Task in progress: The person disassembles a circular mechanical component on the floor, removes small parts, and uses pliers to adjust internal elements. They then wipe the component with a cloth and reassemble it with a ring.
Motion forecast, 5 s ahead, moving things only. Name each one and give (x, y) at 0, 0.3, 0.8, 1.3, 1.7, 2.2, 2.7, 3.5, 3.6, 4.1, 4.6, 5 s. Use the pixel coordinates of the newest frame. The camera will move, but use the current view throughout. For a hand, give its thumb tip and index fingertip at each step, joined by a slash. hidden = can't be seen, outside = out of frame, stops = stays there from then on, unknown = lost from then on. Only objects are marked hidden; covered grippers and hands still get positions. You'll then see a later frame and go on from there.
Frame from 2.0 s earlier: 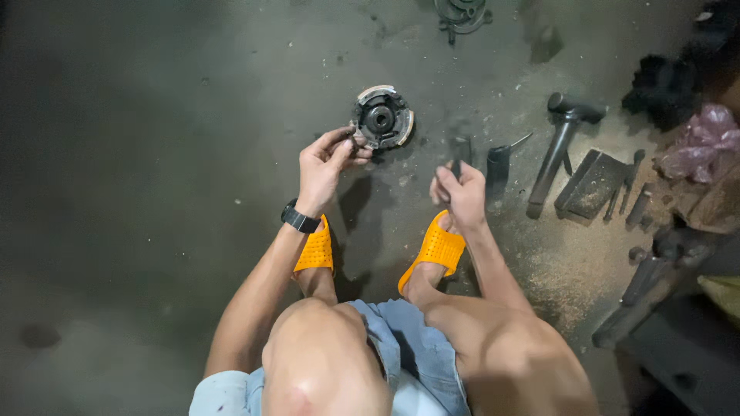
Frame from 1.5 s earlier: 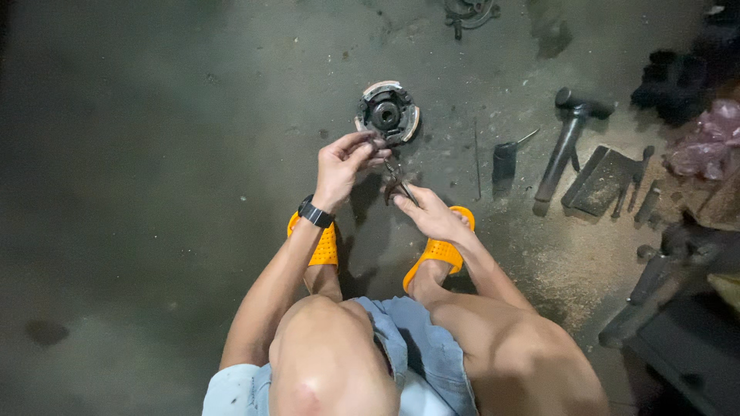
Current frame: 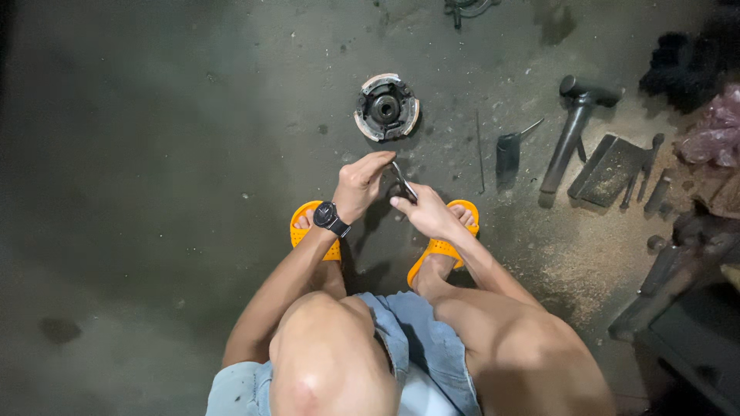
round three-shoe clutch assembly: (386, 109) (386, 109) (386, 109) (386, 109) (386, 109) (386, 109) (386, 109) (386, 109) (386, 109) (386, 109) (402, 117) (404, 115)
metal pliers: (401, 184) (402, 182) (404, 177) (402, 175) (400, 173) (400, 175) (402, 177) (434, 153) (430, 154) (436, 98) (463, 154) (470, 146)
small dark clutch spring: (390, 163) (390, 160) (368, 135) (381, 141) (384, 142) (386, 152) (390, 155) (395, 159) (397, 163) (366, 144) hidden hidden
left hand: (384, 162)/(395, 158) (384, 159)/(396, 155) (357, 148)/(370, 132) (375, 140)/(375, 131) (387, 152)/(385, 136) (379, 157)/(390, 151) (385, 157)/(393, 156) (386, 160)/(388, 154) (392, 165)/(393, 160) (361, 149)/(361, 146) (399, 131)/(398, 130) (407, 133)/(409, 130)
right hand: (394, 201)/(400, 207) (396, 195)/(398, 206) (404, 185)/(412, 205) (401, 184)/(410, 202) (402, 180)/(408, 199) (400, 183)/(411, 201) (397, 188)/(404, 201) (406, 168)/(409, 163) (402, 169)/(407, 164) (430, 109)/(422, 108) (464, 164)/(470, 148) (458, 129)/(458, 132)

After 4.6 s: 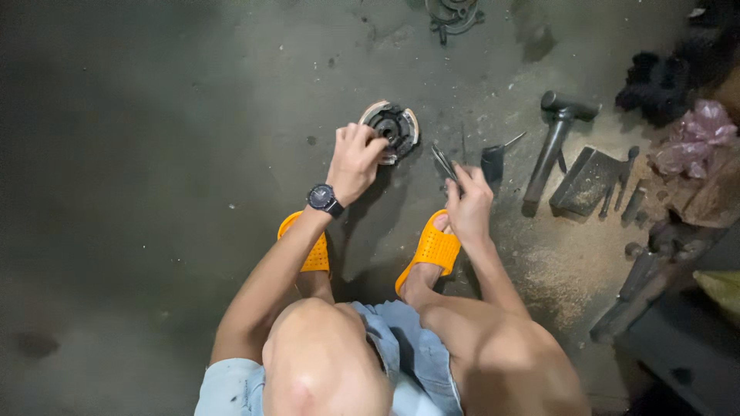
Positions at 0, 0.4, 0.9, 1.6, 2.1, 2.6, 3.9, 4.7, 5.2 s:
metal pliers: (447, 169) (454, 162) (436, 160) (453, 34) (440, 168) (444, 177) (386, 189) (386, 191) (387, 196)
small dark clutch spring: (443, 35) (443, 35) (443, 35) (455, 43) (392, 150) (355, 146) (371, 164) (376, 166) (355, 149)
left hand: (385, 146)/(384, 145) (393, 147)/(395, 144) (398, 151)/(394, 145) (374, 163)/(375, 156) (383, 149)/(392, 142) (350, 149)/(353, 134) (362, 165)/(375, 160) (374, 169)/(382, 166) (346, 159)/(356, 139)
right hand: (449, 178)/(454, 163) (442, 144)/(443, 147) (420, 137)/(415, 145) (442, 33)/(452, 34) (434, 162)/(427, 156) (423, 192)/(421, 184) (387, 194)/(393, 213) (379, 203)/(379, 213) (384, 205)/(394, 224)

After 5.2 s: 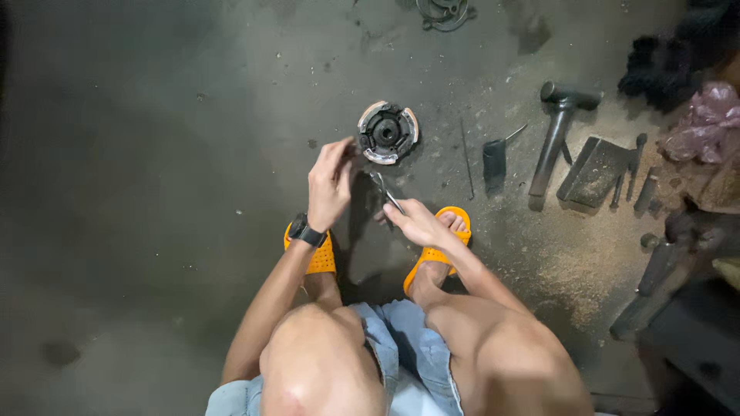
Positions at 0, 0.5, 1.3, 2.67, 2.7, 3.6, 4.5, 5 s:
metal pliers: (387, 194) (390, 189) (387, 190) (418, 173) (418, 173) (443, 166) (424, 133) (486, 84)
small dark clutch spring: (351, 148) (369, 151) (371, 168) (395, 189) (396, 191) hidden hidden hidden
left hand: (344, 158)/(353, 138) (361, 149)/(367, 139) (368, 172)/(377, 164) (392, 194)/(391, 190) (391, 195)/(392, 194) (386, 141)/(386, 138) (402, 150)/(399, 143) (400, 161)/(392, 116)
right hand: (384, 203)/(395, 222) (386, 198)/(396, 214) (386, 198)/(397, 214) (404, 188)/(403, 188) (404, 188)/(404, 188) (439, 177)/(446, 165) (416, 123)/(415, 131) (490, 74)/(523, 62)

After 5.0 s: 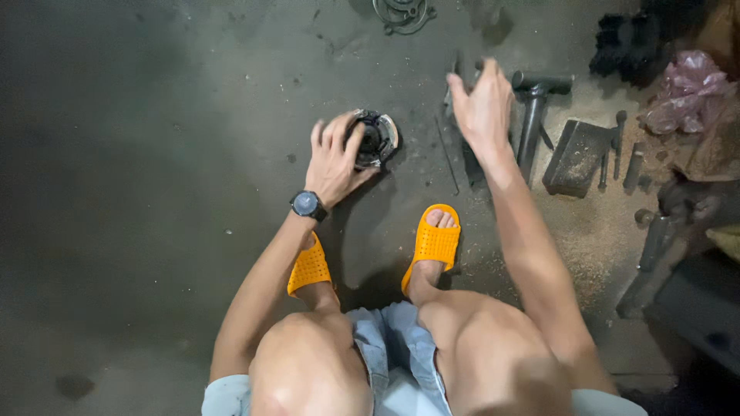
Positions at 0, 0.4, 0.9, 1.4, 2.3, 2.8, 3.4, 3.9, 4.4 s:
round three-shoe clutch assembly: (370, 139) (373, 157) (373, 178) (368, 175) (372, 173) (373, 174) (374, 170) (366, 167) (378, 171)
thin metal rod: (446, 155) (439, 138) (399, 194) (375, 173) (367, 186) stops
left hand: (377, 168)/(362, 125) (371, 188)/(373, 130) (346, 204)/(347, 204) (363, 189)/(350, 150) (359, 186)/(350, 158) (364, 190)/(352, 161) (362, 182)/(353, 161) stops
right hand: (453, 73)/(484, 58) (437, 146)/(448, 136) (407, 201)/(411, 202) (382, 180)/(393, 181) (377, 200)/(374, 202) (380, 196)/(378, 199) (375, 194)/(371, 200) (379, 195)/(378, 184) (373, 194)/(368, 199)

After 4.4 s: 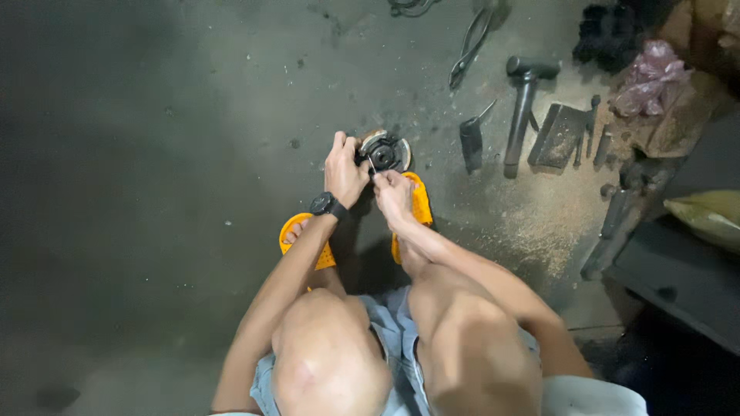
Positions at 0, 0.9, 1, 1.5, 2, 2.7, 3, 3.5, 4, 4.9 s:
thin metal rod: (372, 166) (381, 164) (382, 164) (387, 163) (373, 170) (390, 162) (397, 159) (410, 152) (382, 167) (377, 176)
left hand: (368, 164)/(360, 148) (374, 157)/(362, 147) (378, 178)/(400, 132) (378, 193)/(358, 159) (370, 169)/(365, 138) (372, 159)/(366, 144) (369, 150)/(360, 147) (381, 182)/(382, 130) (367, 189)/(358, 160) (371, 175)/(364, 145)
right hand: (376, 177)/(370, 183) (392, 162)/(396, 165) (426, 154)/(429, 155) (398, 159)/(408, 164) (382, 177)/(380, 185) (393, 182)/(394, 179) (366, 151)/(367, 146) (424, 157)/(429, 159) (393, 165)/(401, 166) (386, 182)/(382, 185)

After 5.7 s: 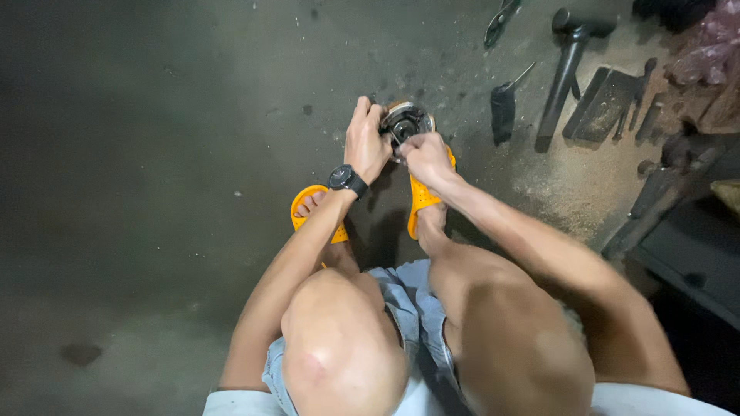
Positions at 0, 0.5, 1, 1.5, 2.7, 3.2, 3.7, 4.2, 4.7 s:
round three-shoe clutch assembly: (406, 131) (402, 141) (405, 127) (402, 115) (395, 85) (397, 81) (402, 87) (395, 82) (402, 79)
metal pliers: (501, 20) (501, 20) (501, 20) (502, 38) (470, 98) (461, 102) (465, 95) (461, 109) (481, 80)
thin metal rod: (395, 141) (440, 125) (495, 104) (495, 104) hidden hidden hidden hidden hidden
left hand: (386, 138)/(383, 121) (383, 127)/(381, 126) (385, 118)/(385, 105) (410, 147)/(394, 87) (392, 127)/(394, 46) (409, 112)/(386, 46) (397, 111)/(418, 68) (406, 117)/(387, 49) (412, 115)/(390, 49)
right hand: (405, 146)/(400, 150) (395, 121)/(397, 119) (498, 59)/(502, 73) (491, 38)/(496, 44) (471, 87)/(459, 95) (458, 83)/(443, 92) (468, 74)/(456, 90) (467, 106)/(453, 105) (483, 58)/(478, 84)

